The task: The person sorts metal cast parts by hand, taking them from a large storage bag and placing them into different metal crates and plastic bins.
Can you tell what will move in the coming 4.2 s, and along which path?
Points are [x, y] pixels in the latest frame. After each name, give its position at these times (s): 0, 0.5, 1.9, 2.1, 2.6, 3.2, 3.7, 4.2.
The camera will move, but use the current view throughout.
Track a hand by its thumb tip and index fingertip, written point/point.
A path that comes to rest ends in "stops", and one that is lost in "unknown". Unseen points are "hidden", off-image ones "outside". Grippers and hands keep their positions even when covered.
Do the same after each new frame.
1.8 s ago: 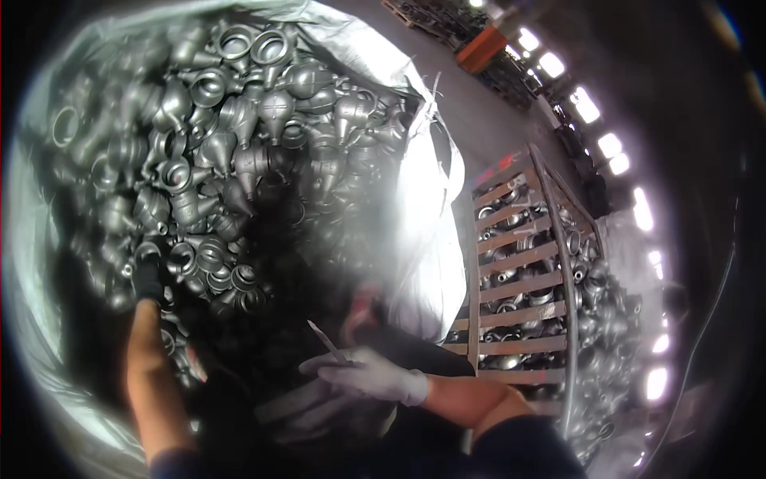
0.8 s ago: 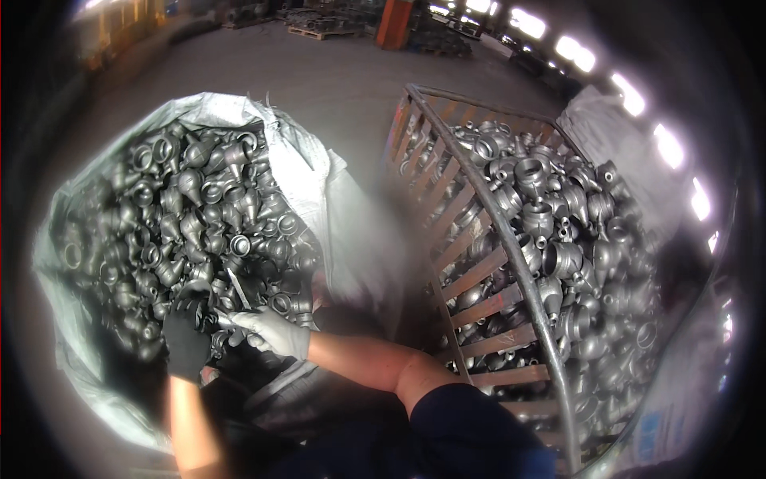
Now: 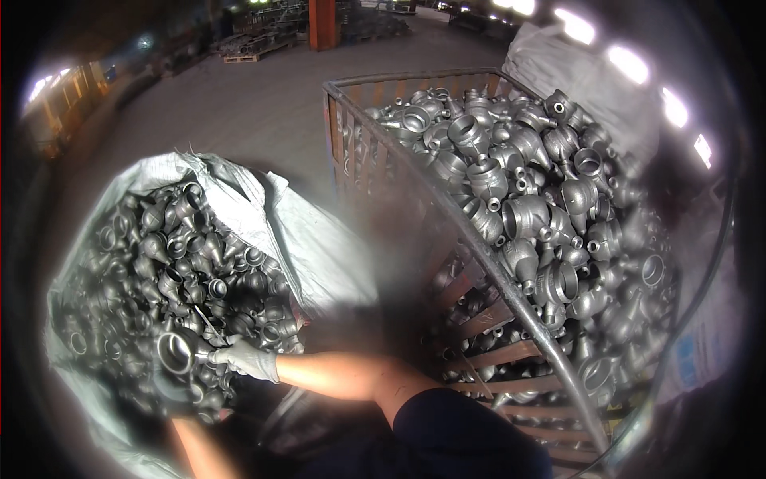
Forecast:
grey cast metal elbow fitting: [181, 351] [188, 355] [185, 336] [186, 335] [187, 336] [188, 348] [188, 351] [189, 337]
thin pointed metal blade tool: [211, 327] [213, 317] hidden hidden hidden [221, 312] [220, 312] hidden
right hand: [209, 356]/[209, 357] [221, 359]/[206, 334] [224, 345]/[223, 347] [222, 346]/[223, 343] [224, 332]/[228, 340] [221, 336]/[217, 342] [222, 343]/[212, 337] [230, 328]/[228, 331]

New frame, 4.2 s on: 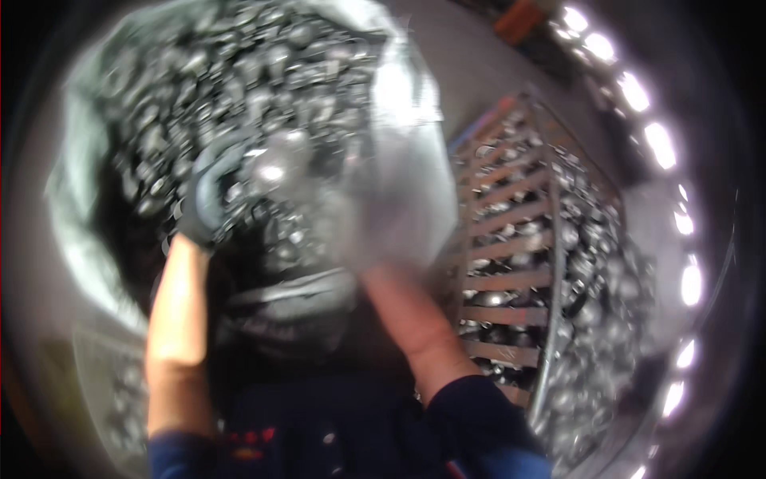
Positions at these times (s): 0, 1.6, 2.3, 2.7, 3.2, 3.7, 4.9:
grey cast metal elbow fitting: [279, 166] [269, 180] [274, 186] [272, 165] [263, 172] [270, 177] [236, 165]
thin pointed metal blade tool: hidden [346, 173] [346, 173] [334, 172] [314, 172] [308, 169] [265, 158]
left hand: [236, 155]/[247, 139] [237, 149]/[241, 139] [242, 150]/[248, 143] [232, 144]/[253, 131] [236, 149]/[258, 138] [245, 152]/[263, 146] [236, 157]/[245, 144]
right hand: [324, 192]/[318, 193] [316, 207]/[312, 210] [312, 213]/[303, 199] [307, 216]/[293, 209] [285, 221]/[280, 214] [297, 202]/[274, 214] [258, 187]/[234, 218]

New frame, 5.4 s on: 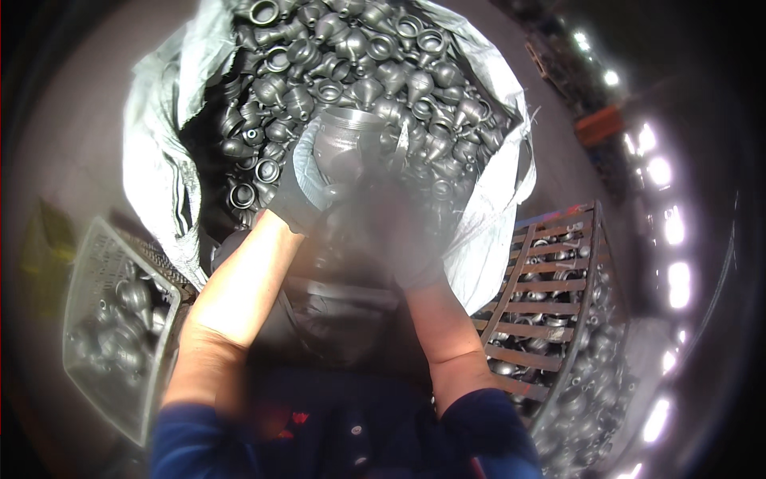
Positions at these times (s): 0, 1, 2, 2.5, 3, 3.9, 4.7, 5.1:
grey cast metal elbow fitting: [348, 146] [321, 142] [352, 155] [394, 180] [594, 247] hidden hidden hidden
grey cast metal elbow fitting: hidden hidden hidden hidden hidden [307, 102] [295, 103] [315, 127]
thin pointed metal blade tool: [401, 146] [371, 161] [411, 165] hidden hidden [475, 212] [430, 222] hidden
left hand: [327, 125]/[355, 123] [294, 107]/[307, 89] [370, 166]/[374, 138] [374, 132]/[391, 110] [405, 140]/[414, 151] [257, 182]/[264, 182] [303, 105]/[308, 112] [311, 144]/[311, 153]
right hand: [377, 186]/[337, 189] [341, 203]/[332, 205] [376, 205]/[353, 215] [393, 227]/[384, 223] [568, 268]/[575, 249] [457, 233]/[438, 228] [415, 226]/[396, 234] [415, 221]/[397, 221]

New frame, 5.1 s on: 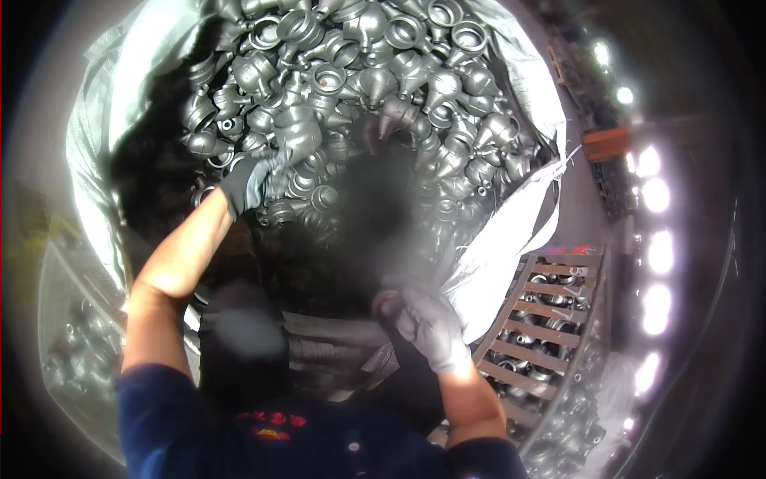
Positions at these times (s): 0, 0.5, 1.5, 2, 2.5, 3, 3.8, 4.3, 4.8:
grey cast metal elbow fitting: [296, 134] [412, 253] [417, 225] [418, 231] [433, 256] [428, 249] [425, 256] [430, 267] [418, 265]
thin pointed metal blade tool: hidden hidden [485, 267] [506, 286] [514, 303] [513, 302] [536, 306] [530, 332] [524, 303]
left hand: [290, 152]/[289, 163] [346, 257]/[357, 202] [366, 144]/[405, 146] [369, 160]/[399, 159] [410, 208]/[425, 197] [401, 202]/[421, 193] [392, 188]/[449, 206] [392, 196]/[444, 212] [386, 199]/[428, 206]
right hand: [414, 292]/[391, 283] [419, 249]/[426, 235] [416, 294]/[413, 270] [431, 301]/[431, 275] [429, 317]/[437, 289] [428, 316]/[436, 288] [480, 312]/[465, 297] [481, 284]/[492, 263] [460, 271]/[461, 257]

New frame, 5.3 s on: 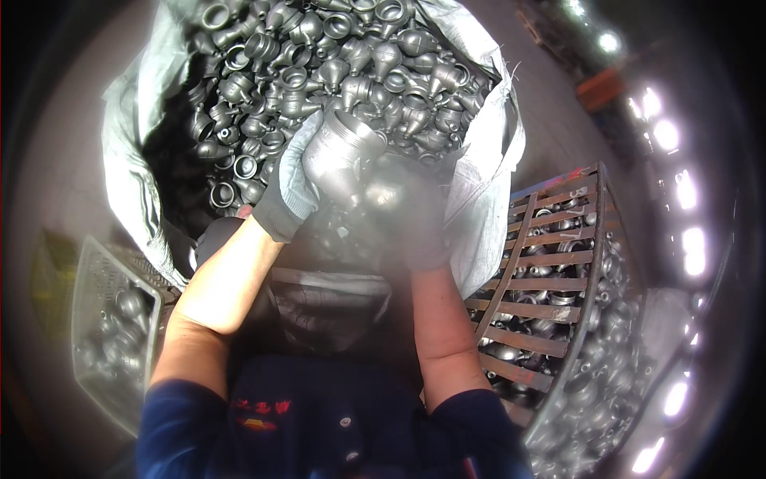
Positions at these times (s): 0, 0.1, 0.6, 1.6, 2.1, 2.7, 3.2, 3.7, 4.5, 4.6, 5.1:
grey cast metal elbow fitting: [342, 156] [329, 156] [90, 307] [110, 342] hidden hidden hidden hidden hidden hidden hidden
grey cast metal elbow fitting: hidden hidden hidden hidden hidden [201, 115] [213, 135] [292, 120] [342, 154] stops
thin pointed metal blade tool: [450, 164] [442, 161] hidden hidden [377, 201] [383, 201] [383, 201] hidden hidden hidden hidden
left hand: [316, 116]/[348, 111] [300, 114]/[324, 104] [72, 299]/[83, 280] [155, 247]/[153, 230] [222, 136]/[205, 131] [209, 120]/[201, 108] [233, 135]/[233, 124] [254, 104]/[253, 95] [313, 125]/[325, 109] [313, 128]/[327, 107] [312, 122]/[324, 103]
right hand: [397, 172]/[384, 164] [394, 174]/[378, 164] [430, 171]/[417, 169] [531, 292]/[533, 294] [362, 233]/[341, 225] [360, 228]/[338, 221] [360, 226]/[341, 217] [354, 187]/[350, 175] [389, 186]/[395, 156] [388, 189]/[394, 157] [384, 191]/[393, 160]

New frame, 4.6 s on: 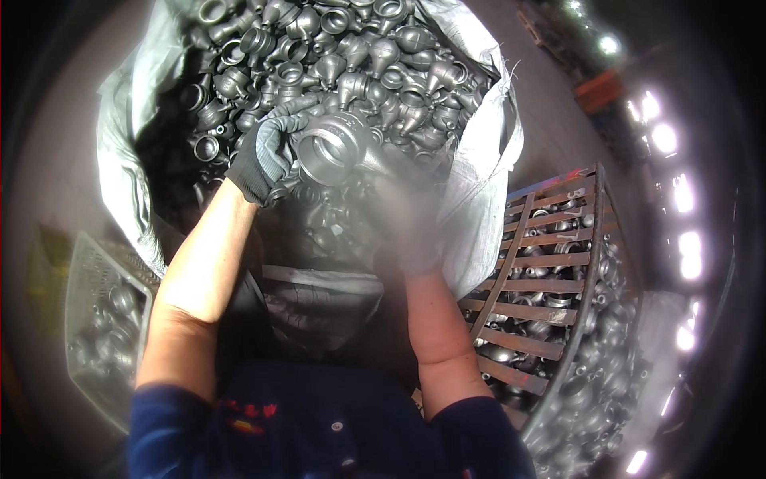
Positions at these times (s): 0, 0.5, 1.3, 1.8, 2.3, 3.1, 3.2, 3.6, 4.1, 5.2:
grey cast metal elbow fitting: [335, 150] [333, 149] [344, 141] [346, 139] [347, 141] [362, 150] [359, 151] [360, 151] [341, 153] [336, 134]
thin pointed metal blade tool: hidden hidden hidden hidden [439, 166] [436, 167] [434, 166] [440, 168] [422, 161] [389, 146]
left hand: [304, 123]/[320, 103] [303, 117]/[316, 98] [307, 115]/[318, 94] [310, 120]/[319, 114] [309, 119]/[319, 116] [318, 115]/[327, 115] [317, 115]/[325, 115] [322, 116]/[326, 120] [315, 105]/[317, 116] [298, 96]/[345, 107]
right hand: [380, 186]/[387, 154] [376, 189]/[386, 157] [377, 193]/[377, 168] [375, 188]/[378, 166] [386, 182]/[385, 165] [379, 196]/[381, 191] [379, 194]/[380, 191] [382, 197]/[385, 191] [383, 186]/[372, 184] [371, 175]/[341, 177]

